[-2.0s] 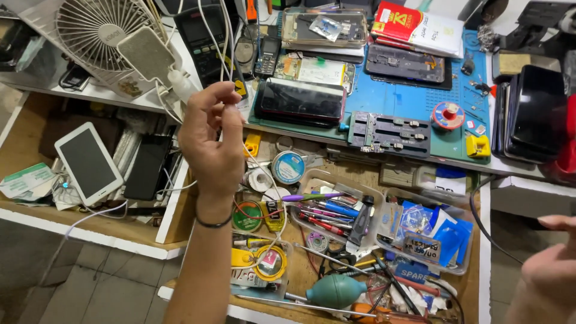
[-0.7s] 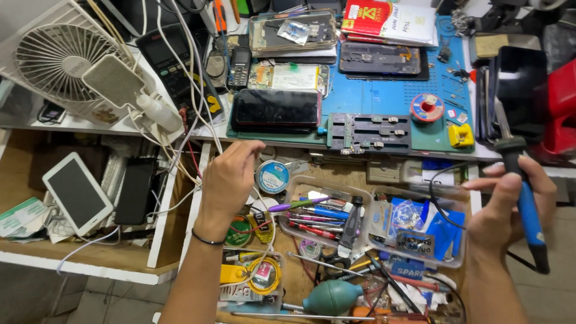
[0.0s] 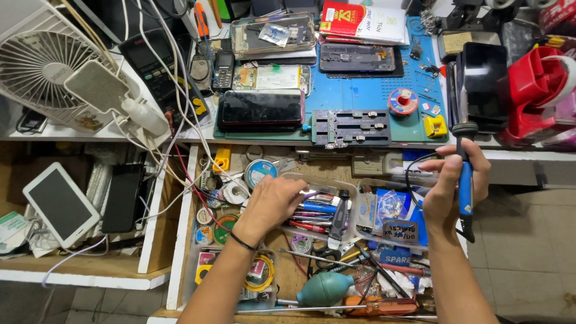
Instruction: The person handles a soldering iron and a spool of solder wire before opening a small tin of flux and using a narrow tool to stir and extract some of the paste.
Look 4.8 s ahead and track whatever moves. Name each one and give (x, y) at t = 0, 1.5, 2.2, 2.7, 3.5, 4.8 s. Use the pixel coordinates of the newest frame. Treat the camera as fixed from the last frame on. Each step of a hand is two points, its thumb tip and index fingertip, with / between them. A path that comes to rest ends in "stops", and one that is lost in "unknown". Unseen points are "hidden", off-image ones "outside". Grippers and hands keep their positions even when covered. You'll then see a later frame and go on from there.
blue-handled soldering iron: (464, 162) (459, 172) (466, 172) (422, 178) (422, 177) (416, 187)
red spool of solder wire: (402, 103) (402, 103) (400, 144) (389, 175) (390, 177) (370, 177)
left hand: (302, 195)/(296, 196) (367, 137)/(369, 129) (399, 164)/(397, 106) (395, 198)/(372, 144) (358, 150)/(355, 134) (368, 186)/(377, 160)
right hand: (457, 159)/(462, 142) (451, 168)/(458, 153) (457, 171)/(459, 154) (395, 181)/(412, 164) (406, 182)/(410, 165) (376, 198)/(407, 174)

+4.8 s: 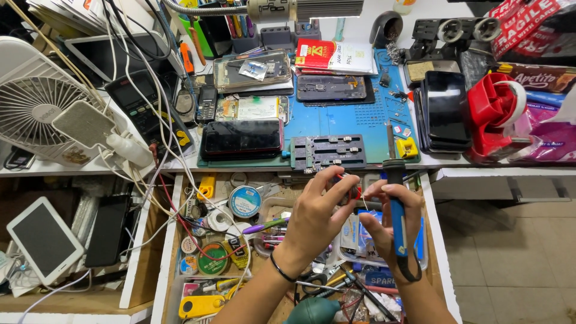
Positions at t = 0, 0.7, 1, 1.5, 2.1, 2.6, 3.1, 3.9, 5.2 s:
blue-handled soldering iron: (396, 198) (401, 205) (402, 207) (387, 197) (390, 199) (384, 200) (448, 211) (442, 208) (445, 202)
red spool of solder wire: (352, 191) (352, 197) (352, 194) (358, 196) (354, 199) (348, 196) (379, 127) (387, 139) (377, 137)
left hand: (353, 200)/(358, 175) (352, 206)/(356, 179) (352, 208)/(361, 189) (362, 217)/(363, 202) (339, 200)/(349, 172) (347, 209)/(350, 179) (375, 140)/(388, 120) (380, 155)/(397, 138) (365, 190)/(362, 153)
right hand: (360, 211)/(387, 187) (373, 206)/(392, 196) (372, 210)/(391, 200) (366, 221)/(378, 188) (353, 222)/(376, 193) (352, 222)/(373, 197) (434, 215)/(444, 201) (426, 212)/(438, 199) (430, 208)/(441, 194)

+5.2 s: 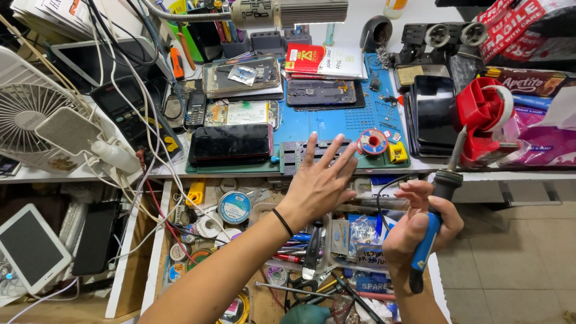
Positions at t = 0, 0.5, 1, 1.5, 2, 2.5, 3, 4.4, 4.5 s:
blue-handled soldering iron: (436, 211) (435, 211) (435, 211) (436, 211) (435, 210) (433, 206) (434, 205) (435, 199) (443, 201)
left hand: (358, 197)/(355, 160) (360, 196)/(350, 159) (377, 227)/(365, 181) (373, 207)/(356, 167) (382, 206)/(361, 164) (382, 202)/(358, 160) (377, 203)/(359, 161) (206, 234)/(216, 243) (190, 236)/(202, 247)
right hand: (421, 216)/(433, 202) (421, 215)/(431, 200) (423, 216)/(433, 201) (421, 215)/(433, 200) (423, 216)/(433, 204) (421, 211)/(432, 198) (420, 209)/(431, 195) (423, 206)/(432, 193) (429, 206)/(442, 193)

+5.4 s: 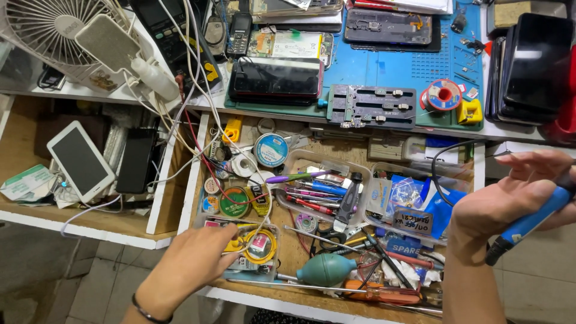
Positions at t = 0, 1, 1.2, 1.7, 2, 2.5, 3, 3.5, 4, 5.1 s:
blue-handled soldering iron: (553, 200) (567, 200) (563, 204) (542, 212) (574, 205) outside outside (473, 121) (428, 122) outside
yellow folding magnifying glass: (241, 244) (196, 241) (215, 223) (371, 241) (367, 205) (341, 213) (338, 185) (353, 151) (349, 156) (346, 165)
left hand: (236, 254)/(230, 241) (191, 259)/(179, 253) (223, 243)/(211, 233) (358, 254)/(362, 224) (357, 224)/(352, 194) (328, 228)/(331, 205) (329, 206)/(329, 177) (340, 177)/(340, 148) (338, 181)/(339, 153) (331, 188)/(338, 160)
right hand: (550, 186)/(560, 168) (544, 182)/(555, 165) (541, 181)/(548, 166) (536, 191)/(522, 153) (541, 191)/(556, 173) (558, 188)/(565, 162) outside (409, 175)/(414, 167) (396, 183)/(399, 175) (566, 139)/(564, 114)

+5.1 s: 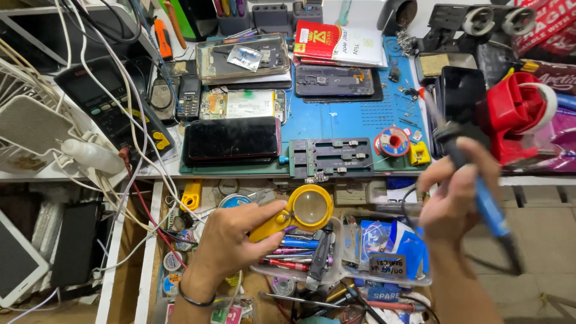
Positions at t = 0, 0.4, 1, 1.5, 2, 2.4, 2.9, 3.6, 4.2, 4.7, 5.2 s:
blue-handled soldering iron: (466, 171) (543, 23) hidden hidden hidden hidden outside stops
yellow folding magnifying glass: (290, 214) (282, 242) (257, 247) stops
black smartphone: (77, 244) (77, 244) (77, 244) (78, 212) (120, 202) (319, 201) (339, 192) (332, 198) (345, 193) (336, 191) outside
white charging cable: (126, 257) (126, 257) (126, 257) (126, 257) (115, 240) (110, 233) (53, 232) (190, 248) (176, 259) (146, 265) (117, 271)
left hand: (282, 233)/(285, 204) (275, 256)/(278, 229) (113, 230)/(108, 214) (93, 220)/(36, 209) (165, 242)/(70, 172) (71, 236)/(53, 243) (10, 236)/(17, 216) (285, 236)/(286, 219) (276, 234)/(275, 220) (295, 265)/(247, 190) (1, 229)/outside
right hand: (469, 170)/(464, 145) (546, 14)/(523, 20) unknown

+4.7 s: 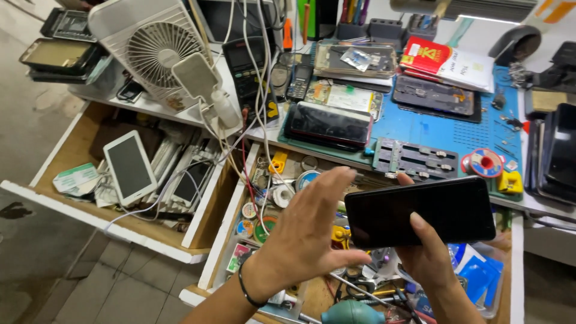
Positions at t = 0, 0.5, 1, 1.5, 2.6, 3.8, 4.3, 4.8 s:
yellow folding magnifying glass: (341, 237) (341, 237) (341, 237) (341, 237) (374, 144) (371, 187) stops
black smartphone: (419, 212) (82, 122) (182, 155) (186, 162) stops
white charging cable: (234, 222) (211, 220) (189, 218) stops
left hand: (368, 264)/(353, 181) (176, 155)/(63, 131) (188, 178)/(163, 155) (234, 181)/(258, 171) (357, 171)/(345, 127) (346, 207)/(364, 180) (342, 204)/(361, 178) (341, 205)/(361, 179)
right hand: (411, 216)/(397, 177) (384, 237)/(362, 202) (421, 232)/(404, 222) (448, 227)/(439, 255) (415, 183)/(421, 155) (408, 211)/(405, 183) stops

